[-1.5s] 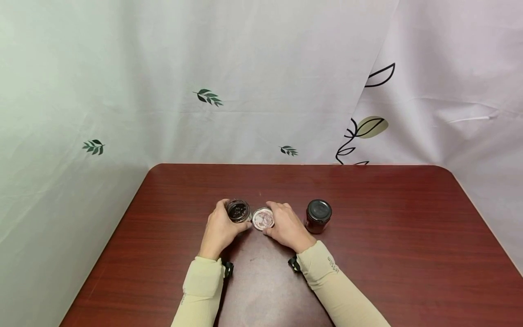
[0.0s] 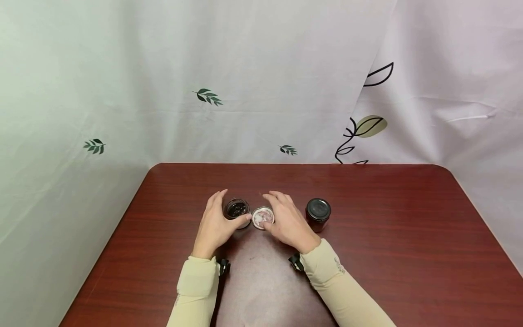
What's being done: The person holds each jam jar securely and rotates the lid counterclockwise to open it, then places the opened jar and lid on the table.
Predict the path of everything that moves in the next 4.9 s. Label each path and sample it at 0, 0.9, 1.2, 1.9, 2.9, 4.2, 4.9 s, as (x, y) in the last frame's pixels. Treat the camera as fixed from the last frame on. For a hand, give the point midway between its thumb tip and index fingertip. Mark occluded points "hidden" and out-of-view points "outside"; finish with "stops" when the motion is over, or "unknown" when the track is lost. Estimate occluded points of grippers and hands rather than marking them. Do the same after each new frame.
right hand: (258, 211) (260, 208) (265, 207) (277, 206) (296, 205) (315, 207) (315, 208)

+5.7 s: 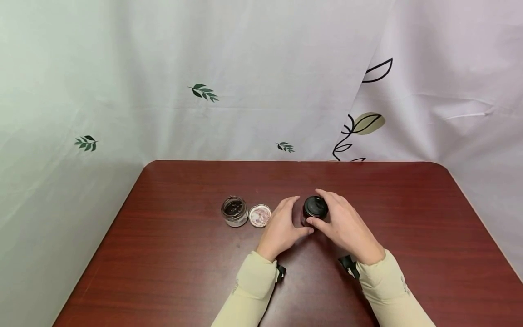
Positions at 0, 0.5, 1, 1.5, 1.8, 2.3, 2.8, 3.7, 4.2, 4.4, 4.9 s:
left hand: (303, 214) (306, 215) (307, 216) (310, 217) stops

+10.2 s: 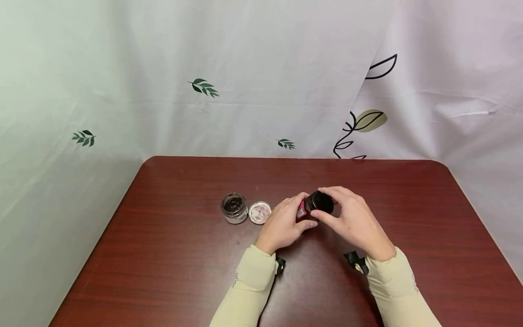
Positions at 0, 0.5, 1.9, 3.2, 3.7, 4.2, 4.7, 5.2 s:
right hand: (313, 203) (315, 203) (317, 203) (322, 199) (324, 201) (327, 204) stops

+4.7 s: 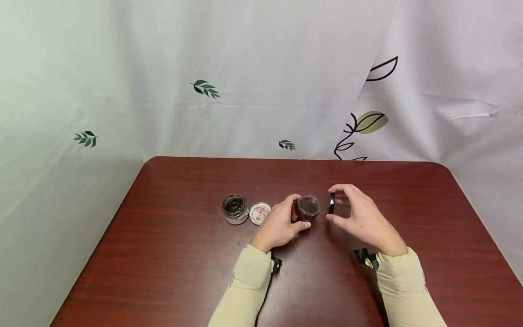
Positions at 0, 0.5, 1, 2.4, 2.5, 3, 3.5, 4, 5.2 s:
black jar lid with white inside: (332, 203) (331, 206) (329, 207) (327, 212) (326, 212) (326, 215) stops
right hand: (328, 205) (328, 207) (326, 209) (324, 214) (325, 214) (324, 217) (324, 217) (325, 219) (326, 222)

